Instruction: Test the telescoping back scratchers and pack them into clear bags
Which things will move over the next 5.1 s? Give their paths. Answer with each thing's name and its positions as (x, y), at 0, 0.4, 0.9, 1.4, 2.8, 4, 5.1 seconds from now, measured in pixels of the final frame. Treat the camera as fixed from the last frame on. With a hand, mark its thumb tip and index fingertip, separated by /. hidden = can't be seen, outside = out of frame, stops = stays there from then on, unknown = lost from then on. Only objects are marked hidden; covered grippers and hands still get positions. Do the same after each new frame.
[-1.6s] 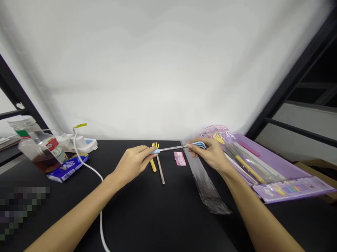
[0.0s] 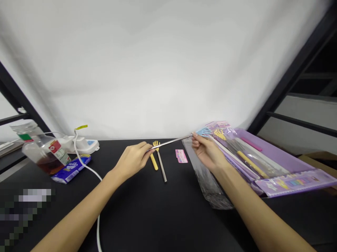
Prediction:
blue telescoping back scratcher: (172, 141) (181, 137) (182, 137) (184, 136) (177, 136) (191, 139) (191, 131)
left hand: (154, 150)/(153, 151) (149, 148)/(149, 149) (156, 145)/(155, 144) (153, 143)/(152, 143) (151, 145)/(151, 142) (170, 151)/(175, 143) (173, 138)/(167, 139)
right hand: (192, 134)/(193, 136) (228, 118)/(223, 129) (246, 116)/(233, 127) (218, 121)/(209, 132) (215, 124)/(216, 129) (236, 112)/(226, 125) (233, 118)/(231, 126)

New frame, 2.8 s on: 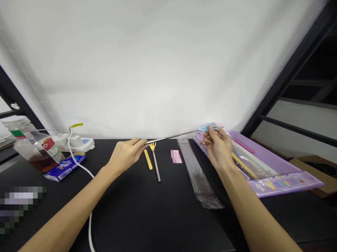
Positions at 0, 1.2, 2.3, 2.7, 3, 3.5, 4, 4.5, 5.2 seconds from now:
blue telescoping back scratcher: (171, 137) (185, 140) (185, 132) (187, 135) (181, 133) (175, 137) (176, 129) (179, 123) (180, 131)
left hand: (146, 145)/(146, 143) (163, 151)/(169, 144) (167, 138)/(162, 140) (159, 140)/(159, 139) (161, 139)/(160, 138) (171, 141)/(170, 141) (149, 133)/(148, 134) (128, 126)/(129, 128) (160, 135)/(160, 138)
right hand: (208, 126)/(209, 131) (227, 115)/(219, 127) (225, 120)/(223, 128) (223, 123)/(225, 130) (207, 124)/(205, 129) (190, 129)/(188, 132) (211, 117)/(206, 127) (261, 111)/(255, 119) (216, 115)/(211, 127)

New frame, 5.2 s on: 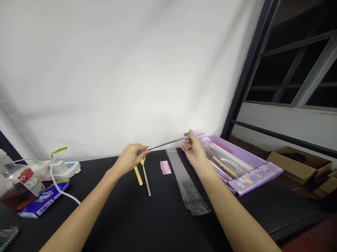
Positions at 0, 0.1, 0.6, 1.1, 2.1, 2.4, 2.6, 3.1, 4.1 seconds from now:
blue telescoping back scratcher: (165, 143) (164, 142) (159, 144) (153, 156) (154, 161) (153, 160) (154, 157) (155, 157) (147, 151)
clear plastic bag: (185, 183) (185, 183) (185, 183) (185, 183) (189, 181) (185, 165) (176, 157) (178, 153) (175, 148)
left hand: (147, 150)/(148, 152) (130, 147)/(132, 147) (142, 150)/(144, 150) (159, 154)/(161, 158) (160, 160)/(164, 160) (160, 155)/(162, 160) (159, 153)/(159, 161) (164, 167)/(164, 158) (152, 153)/(155, 155)
right hand: (192, 126)/(190, 137) (213, 123)/(208, 135) (184, 134)/(180, 141) (169, 153)/(170, 152) (178, 170)/(179, 164) (173, 154)/(175, 151) (174, 144)/(177, 146) (178, 140)/(186, 145) (170, 146)/(172, 140)

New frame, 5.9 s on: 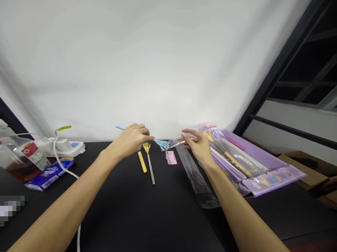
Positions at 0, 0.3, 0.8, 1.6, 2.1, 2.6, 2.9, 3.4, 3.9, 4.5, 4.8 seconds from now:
blue telescoping back scratcher: (144, 137) (145, 137) (155, 138) (179, 136) (181, 137) (182, 138) (184, 137) (179, 139) (168, 160) (165, 187) (167, 194)
clear plastic bag: (190, 137) (188, 138) (181, 136) (182, 136) (189, 135) (184, 136) (185, 138) (179, 140) (168, 160) (168, 193) (169, 198)
left hand: (146, 137)/(153, 139) (147, 137)/(153, 137) (152, 140)/(157, 137) (159, 141)/(157, 129) (161, 143)/(159, 134) (162, 148)/(162, 140) (154, 139)/(163, 132) (164, 157)/(161, 142) (171, 176)/(163, 157) (157, 150)/(155, 145) (158, 154)/(157, 139)
right hand: (182, 133)/(181, 131) (181, 134)/(181, 130) (175, 138)/(176, 130) (176, 135)/(177, 130) (174, 137)/(173, 133) (173, 138)/(171, 134) (178, 137)/(178, 134) (168, 146)/(167, 137) (168, 144)/(169, 138) (165, 156)/(172, 155) (170, 161)/(166, 150)

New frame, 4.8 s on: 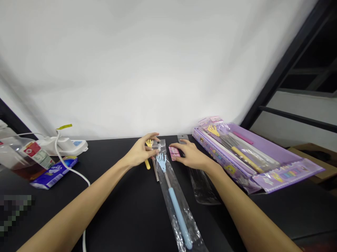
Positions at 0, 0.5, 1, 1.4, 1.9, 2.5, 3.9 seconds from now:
blue telescoping back scratcher: (172, 191) (174, 194) (174, 195) (172, 197) (170, 202) (170, 204) (166, 205)
clear plastic bag: (174, 195) (175, 197) (175, 197) (173, 197) (171, 199) (171, 201) (168, 204)
pink label card: (174, 153) (174, 154) (174, 154) (174, 154) (170, 141) (170, 142) (170, 148)
left hand: (162, 151)/(160, 135) (164, 154)/(162, 150) (164, 155)/(163, 138) (164, 155)/(165, 138) (166, 157)/(168, 139) (167, 159)/(168, 139) (168, 158)/(166, 138)
right hand: (174, 158)/(170, 146) (174, 158)/(169, 147) (173, 159)/(169, 147) (174, 157)/(169, 144) (176, 139)/(171, 137) (177, 140)/(174, 140) (173, 145)/(167, 137)

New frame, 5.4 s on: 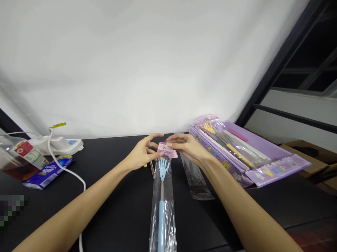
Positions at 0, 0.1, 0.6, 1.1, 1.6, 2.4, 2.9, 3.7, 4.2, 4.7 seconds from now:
blue telescoping back scratcher: (162, 202) (162, 201) (162, 198) (190, 166) (237, 134) (232, 143) stops
clear plastic bag: (163, 200) (162, 200) (163, 198) (194, 171) (238, 136) (234, 144) stops
pink label card: (165, 148) (164, 147) (163, 144) (157, 121) (212, 105) (214, 118) stops
yellow handle grip: (145, 165) (145, 165) (145, 165) (145, 165) (145, 165) (144, 157) (136, 155) (145, 150) (147, 152) (150, 151)
yellow claw with telescoping metal rod: (152, 165) (152, 165) (152, 165) (152, 165) (152, 165) (152, 165) (149, 158) (181, 142) (185, 142) (177, 141)
left hand: (165, 153)/(163, 136) (165, 152)/(163, 136) (167, 157)/(163, 136) (171, 131)/(159, 116) (213, 136)/(215, 129) (148, 147)/(146, 146) (135, 159)/(139, 150) (151, 151)/(159, 147) (153, 153)/(154, 154) (156, 153)/(157, 152)
right hand: (168, 145)/(167, 141) (168, 143)/(167, 142) (166, 145)/(168, 137) (175, 151)/(181, 144) (228, 131)/(228, 129) (169, 146)/(168, 143) (153, 163)/(153, 162) (175, 128)/(173, 142) (174, 131)/(174, 147) (167, 137)/(174, 146)

